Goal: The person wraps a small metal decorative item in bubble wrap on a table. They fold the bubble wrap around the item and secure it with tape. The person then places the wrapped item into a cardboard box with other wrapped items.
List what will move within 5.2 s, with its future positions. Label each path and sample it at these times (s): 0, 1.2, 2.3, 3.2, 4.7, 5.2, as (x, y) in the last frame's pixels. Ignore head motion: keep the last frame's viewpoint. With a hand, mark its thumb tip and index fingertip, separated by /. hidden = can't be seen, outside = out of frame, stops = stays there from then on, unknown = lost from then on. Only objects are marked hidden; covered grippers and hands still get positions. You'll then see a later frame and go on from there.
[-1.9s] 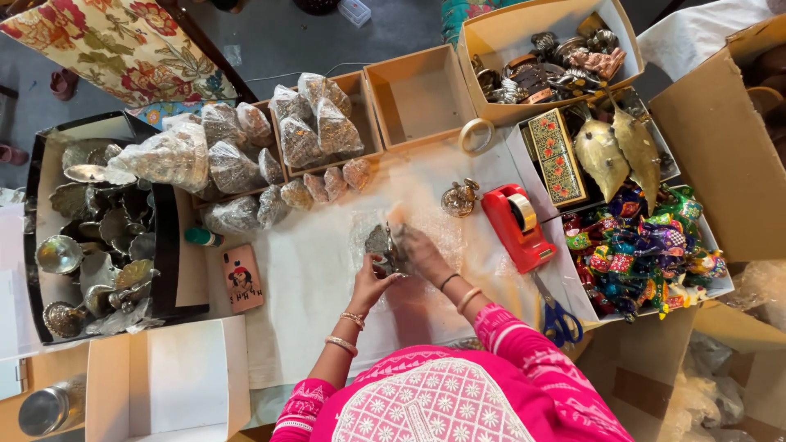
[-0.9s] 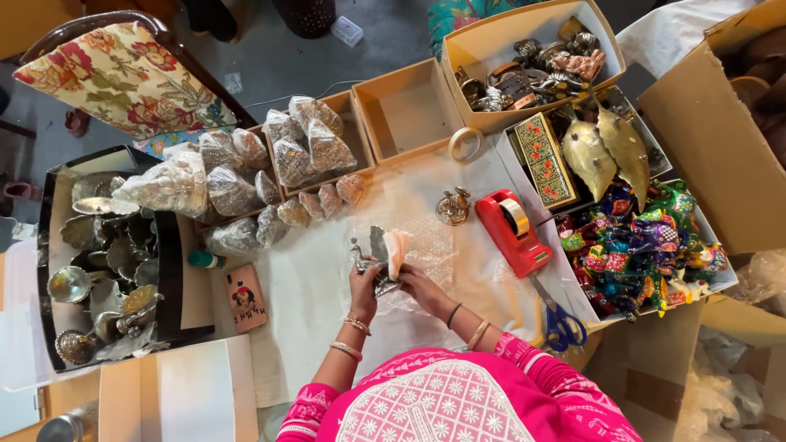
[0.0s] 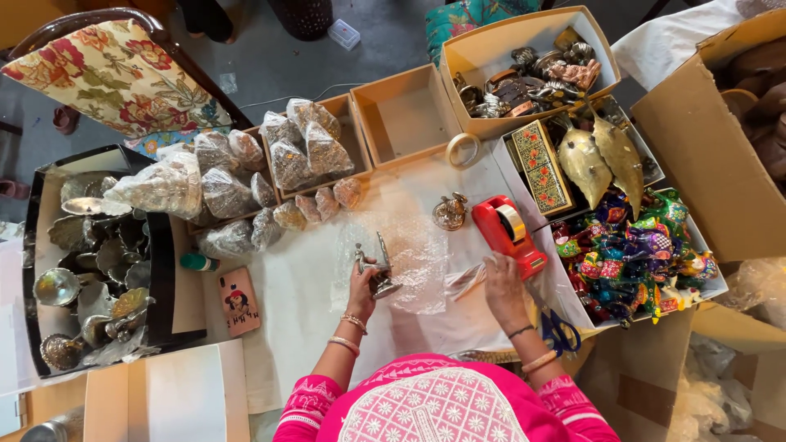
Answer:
bubble wrap sheet: (395, 262) (378, 275) (379, 267) (385, 270) (392, 278) (389, 268)
left hand: (375, 268)/(372, 259) (384, 317)/(373, 289) (339, 243)/(328, 239) (377, 280)/(369, 258) (372, 287)/(373, 270) (365, 279)/(370, 262)
right hand: (485, 275)/(482, 259) (383, 290)/(378, 259) (390, 296)/(375, 270) (399, 269)/(393, 257) (377, 289)/(374, 267) (382, 276)/(369, 255)

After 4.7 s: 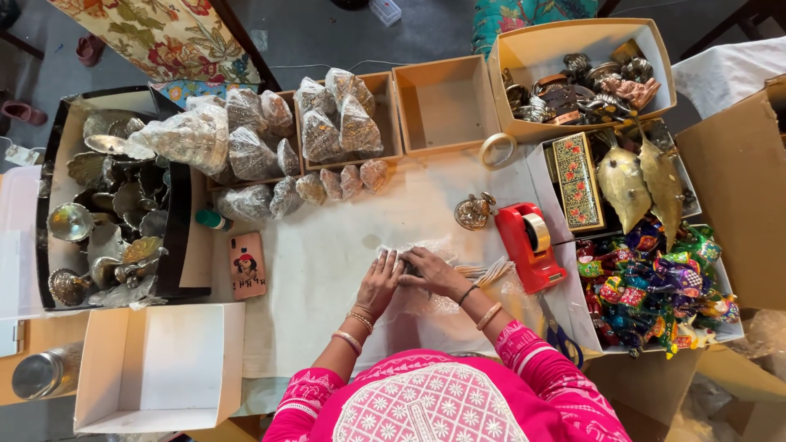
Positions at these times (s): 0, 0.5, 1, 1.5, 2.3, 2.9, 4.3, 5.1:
bubble wrap sheet: (418, 270) (416, 259) (411, 252) (404, 241) (406, 260) (411, 262) stops
left hand: (395, 275)/(399, 259) (391, 267)/(398, 251) (393, 254)/(390, 240) (401, 260)/(401, 241) (403, 263)/(401, 246) (397, 279)/(387, 257) (408, 294)/(403, 283) (386, 265)/(393, 247)
right hand: (403, 279)/(402, 257) (410, 266)/(399, 243) (406, 245)/(403, 226) (406, 218)/(402, 212) (410, 283)/(407, 257) (410, 284)/(400, 256) (409, 283)/(391, 264) (405, 290)/(390, 269)

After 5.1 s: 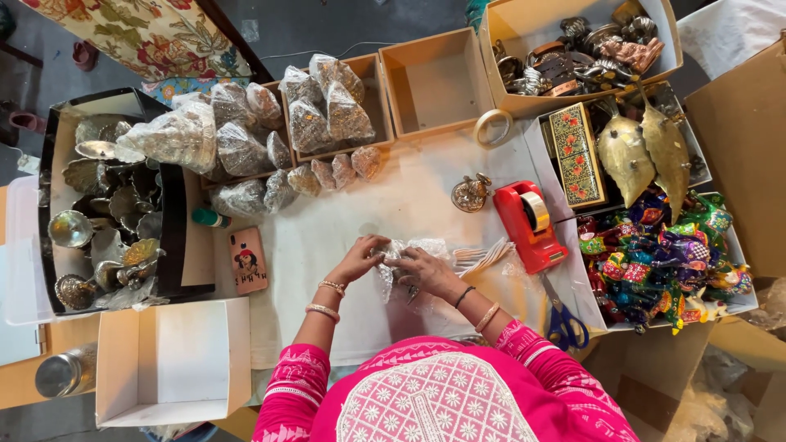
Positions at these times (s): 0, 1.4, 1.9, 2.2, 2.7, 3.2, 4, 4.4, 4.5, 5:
small metal leaf-shaped dish ornament: (402, 266) (399, 270) (402, 271) (397, 262) (398, 247) (402, 245) (397, 245) (396, 248) stops
bubble wrap sheet: (408, 258) (411, 259) (412, 259) (402, 253) (398, 245) (405, 239) stops
left hand: (383, 257)/(388, 240) (382, 260)/(387, 231) (383, 261)/(386, 237) (374, 266)/(372, 243) (376, 255)/(370, 236) (381, 250)/(378, 237) (391, 254)/(388, 247) (390, 253)/(383, 242) (390, 253)/(382, 241) (378, 257)/(370, 248)
right hand: (402, 282)/(385, 262) (401, 255)/(396, 251) (398, 295)/(399, 258) (404, 276)/(409, 242) (412, 246)/(404, 230) (402, 278)/(408, 264) (397, 247)/(398, 235) (397, 249)/(394, 247) stops

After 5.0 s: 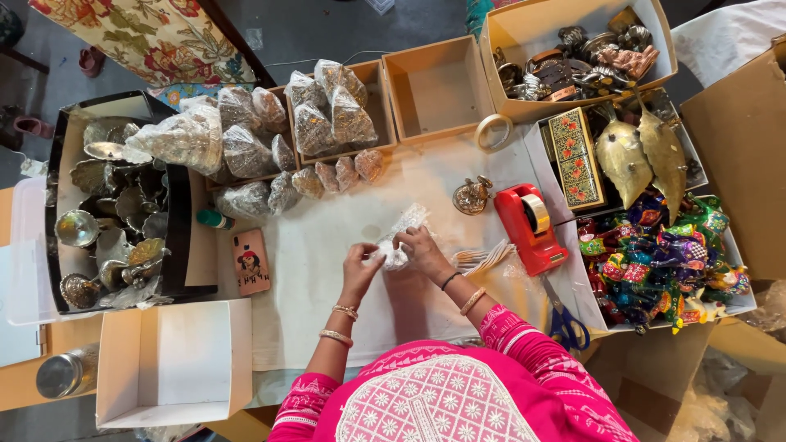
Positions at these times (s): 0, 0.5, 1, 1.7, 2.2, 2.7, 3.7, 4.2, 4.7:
left hand: (383, 255)/(375, 246) (387, 248)/(388, 242) (390, 246)/(385, 247) (393, 255)/(383, 242) (394, 256)/(385, 248) (388, 253)/(380, 241) (400, 254)/(395, 253) (399, 255)/(391, 242) (401, 254)/(396, 246)

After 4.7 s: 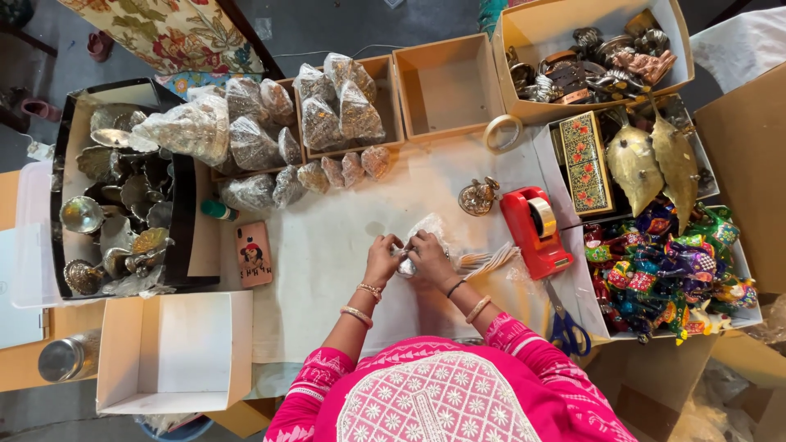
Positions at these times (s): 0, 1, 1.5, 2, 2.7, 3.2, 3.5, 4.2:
left hand: (404, 252)/(399, 244) (405, 255)/(396, 252) (398, 257)/(397, 256) (399, 254)/(401, 250) (404, 282)/(408, 260) (396, 265)/(402, 259) stops
right hand: (410, 250)/(410, 248) (407, 282)/(411, 258) (410, 280)/(408, 258) (408, 283)/(406, 255) (410, 279)/(409, 260) (410, 275)/(411, 257) (408, 277)/(411, 258) (415, 271)/(419, 249)

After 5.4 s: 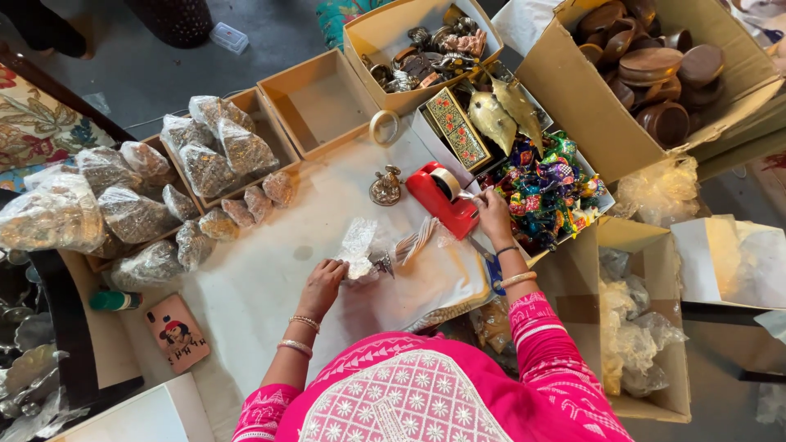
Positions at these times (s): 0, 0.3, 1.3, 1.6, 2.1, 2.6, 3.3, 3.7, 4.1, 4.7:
piece of clear tape: (469, 196) (472, 203) (474, 215) (475, 223) (469, 242) (351, 249) (349, 254) (353, 259) (352, 260) hidden
right hand: (474, 198)/(478, 198) (481, 209)/(482, 203) (485, 217)/(486, 217) (485, 217)/(485, 218) (481, 242)/(480, 244) (351, 245)/(353, 245) (349, 260)/(352, 245) (358, 263)/(355, 252) (358, 266)/(352, 257) (356, 281)/(351, 261)

